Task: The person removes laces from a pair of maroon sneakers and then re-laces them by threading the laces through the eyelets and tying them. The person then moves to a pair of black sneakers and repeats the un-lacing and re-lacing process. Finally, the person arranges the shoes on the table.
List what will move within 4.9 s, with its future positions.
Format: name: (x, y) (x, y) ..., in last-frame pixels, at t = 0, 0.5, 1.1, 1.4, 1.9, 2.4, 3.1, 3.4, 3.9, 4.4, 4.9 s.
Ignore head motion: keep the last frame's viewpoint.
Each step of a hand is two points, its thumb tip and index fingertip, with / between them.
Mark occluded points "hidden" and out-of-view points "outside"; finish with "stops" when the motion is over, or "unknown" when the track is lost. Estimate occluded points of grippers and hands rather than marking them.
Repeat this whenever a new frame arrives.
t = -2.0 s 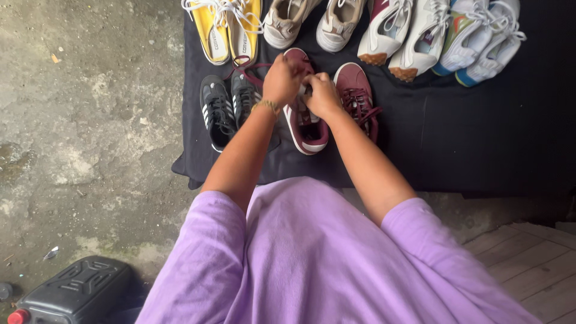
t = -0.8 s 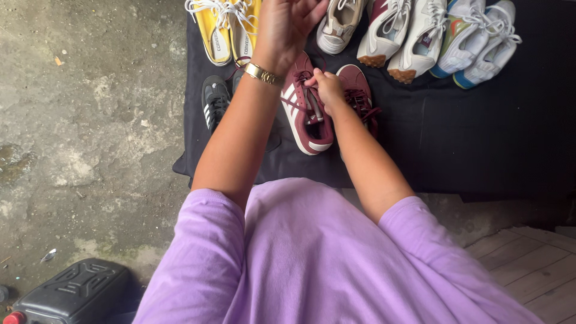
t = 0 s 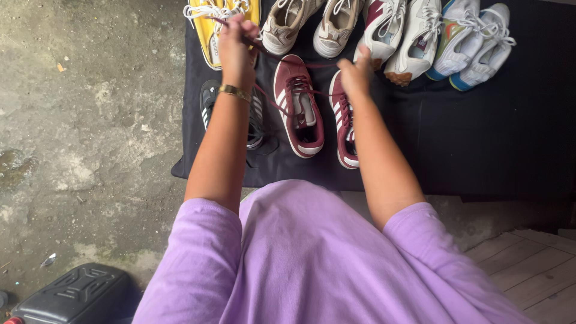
maroon sneaker with white stripes: (299, 105) (302, 103) (303, 97) (303, 94) (305, 95) stops
maroon shoelace: (301, 68) (312, 74) (308, 79) (309, 76) (307, 73) (307, 72) (305, 73) (308, 76) (305, 77) (311, 52) (303, 39)
left hand: (231, 23)/(240, 18) (313, 59)/(309, 48) (309, 92)/(308, 83) (310, 89)/(308, 81) (310, 88)/(311, 83) (311, 89)/(311, 83) (310, 90)/(310, 85) (310, 85)/(311, 87) (305, 65)/(300, 55) (313, 98)/(304, 76) (306, 93)/(295, 74)
right hand: (343, 59)/(358, 44) (327, 24)/(328, 22) (318, 84)/(316, 84) (321, 81)/(318, 80) (316, 77)/(315, 78) (316, 80)/(317, 79) (314, 87)/(312, 78) (317, 91)/(313, 82) (316, 83)/(316, 80) (318, 25)/(313, 37) (320, 12)/(311, 22)

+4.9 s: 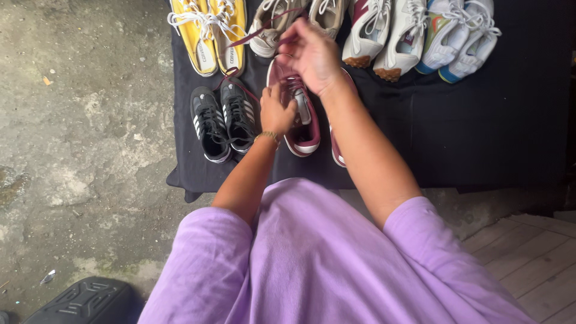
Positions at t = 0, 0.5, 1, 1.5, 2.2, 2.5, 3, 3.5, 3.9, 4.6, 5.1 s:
maroon shoelace: (286, 50) (300, 67) (273, 37) (266, 56) (284, 78) (284, 82) (284, 80) (288, 82) (293, 81) (309, 85) (302, 75)
left hand: (295, 101)/(282, 83) (293, 87)/(291, 94) (255, 2)/(271, 3) (209, 2)/(218, 5) (282, 73)/(281, 76) (275, 87)/(273, 86) (281, 92)/(280, 91) (288, 99)/(286, 90) (286, 96)/(287, 92) (312, 64)/(318, 63) (299, 102)/(297, 83)
right hand: (301, 23)/(293, 33) (319, 36)/(322, 32) (276, 64)/(286, 39) (288, 65)/(279, 72) (281, 82)/(285, 82) (292, 97)/(291, 95) (289, 99)/(287, 92) (295, 90)/(295, 88) (324, 46)/(324, 46) (296, 103)/(304, 95) (303, 68)/(300, 86)

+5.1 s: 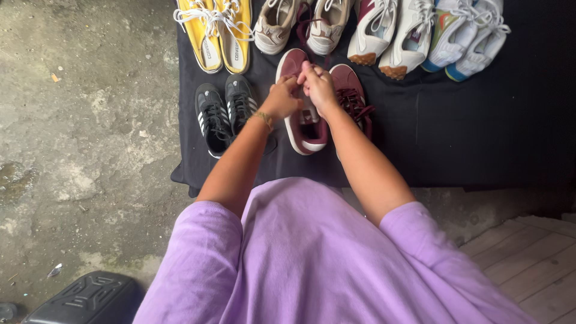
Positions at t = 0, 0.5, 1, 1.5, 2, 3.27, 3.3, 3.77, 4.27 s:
maroon sneaker with white stripes: (302, 103) (298, 103) (302, 103) (302, 103) (292, 96) (291, 100) stops
maroon shoelace: (304, 72) (305, 74) (311, 79) (312, 84) (300, 81) (296, 82) (296, 83) (294, 82) (263, 68)
left hand: (301, 99)/(299, 80) (292, 99)/(296, 84) (297, 80)/(290, 74) (303, 95)/(300, 91) (303, 104)/(301, 98) (301, 103)/(301, 96) (301, 103)/(301, 95) (290, 88)/(291, 88) outside
right hand: (306, 64)/(302, 82) (317, 55)/(315, 70) (332, 51)/(329, 69) (340, 66)/(344, 68) (317, 93)/(313, 89) (309, 95)/(308, 95) (309, 94)/(308, 94) (302, 103)/(299, 92) (307, 107)/(313, 86)

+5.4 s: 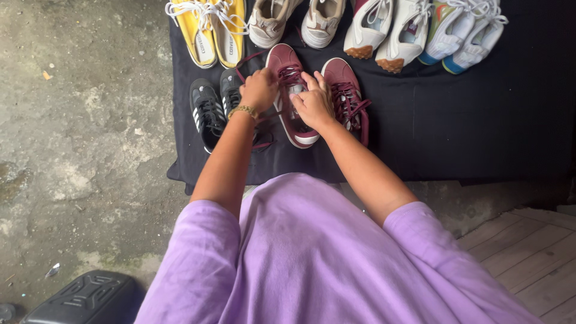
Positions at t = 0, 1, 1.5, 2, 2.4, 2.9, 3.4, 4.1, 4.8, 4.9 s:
maroon sneaker with white stripes: (292, 95) (288, 102) (288, 102) (289, 93) (290, 92) (290, 93) (289, 93) (282, 84) (279, 95) (279, 95)
maroon shoelace: (284, 76) (269, 46) (280, 57) (278, 77) (281, 76) (280, 78) (283, 76) (297, 69) (292, 65) (296, 63)
left hand: (278, 82)/(275, 80) outside/(200, 1) outside (272, 85)/(267, 79) (275, 81)/(270, 78) (278, 87)/(274, 85) (284, 97)/(283, 86) (278, 78)/(277, 76) (291, 45)/(297, 46) (300, 36)/(306, 38)
right hand: (294, 99)/(297, 102) (279, 77)/(280, 65) (287, 55)/(284, 48) (290, 97)/(288, 90) (289, 96)/(288, 89) (288, 96)/(288, 90) (288, 93)/(289, 91) (338, 34)/(335, 42) (295, 81)/(293, 85) (295, 77)/(293, 76)

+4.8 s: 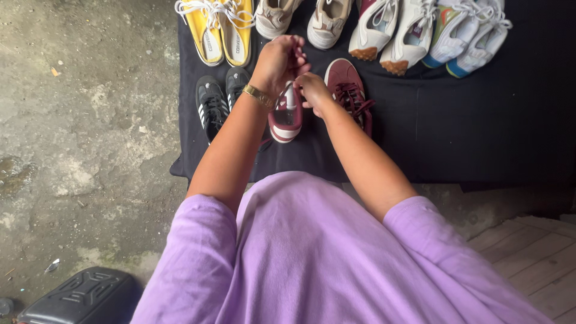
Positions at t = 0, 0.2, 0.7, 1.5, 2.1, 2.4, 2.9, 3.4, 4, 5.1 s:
maroon sneaker with white stripes: (285, 95) (285, 95) (285, 95) (280, 78) (281, 76) (279, 74) (281, 72) (282, 74) (280, 74) (283, 87)
maroon shoelace: (296, 65) (300, 62) (290, 68) (284, 65) (283, 63) (282, 60) (287, 65) (286, 65) (283, 61) (272, 76)
left hand: (295, 44)/(301, 46) (305, 35)/(311, 37) (278, 30)/(284, 6) (289, 84)/(291, 79) (289, 83)/(291, 79) (287, 83)/(292, 80) (290, 80)/(292, 76) (292, 82)/(292, 76) (287, 83)/(287, 82) (231, 60)/(221, 50)
right hand: (299, 81)/(297, 84) (299, 76)/(296, 76) (349, 48)/(346, 51) (309, 85)/(307, 86) (306, 106)/(310, 105) (311, 83)/(310, 78) (304, 73)/(303, 69) (299, 76)/(296, 72) (295, 85)/(290, 74) (301, 90)/(295, 79)

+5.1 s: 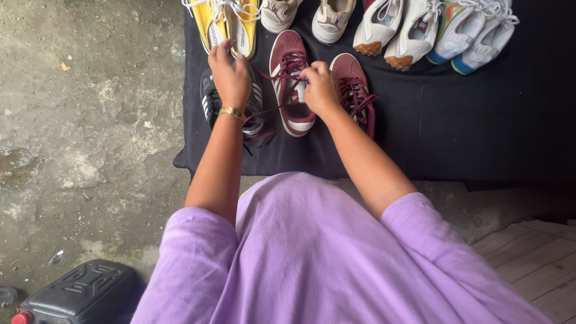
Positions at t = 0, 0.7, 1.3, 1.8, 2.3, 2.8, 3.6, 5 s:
maroon shoelace: (281, 72) (296, 73) (278, 75) (273, 66) (286, 74) (289, 75) (291, 73) (315, 61)
left hand: (241, 56)/(231, 45) (253, 40)/(255, 55) (247, 18)/(246, 20) (269, 60)/(265, 63) (281, 83)/(276, 85) (284, 83)/(282, 91) (290, 93)/(276, 72) (300, 52)/(290, 48)
right hand: (308, 87)/(303, 76) (329, 77)/(334, 79) (277, 60)/(277, 57) (283, 64)/(284, 62) (297, 95)/(292, 83) (294, 93)/(293, 86) (298, 88)/(297, 89) (355, 43)/(354, 55)

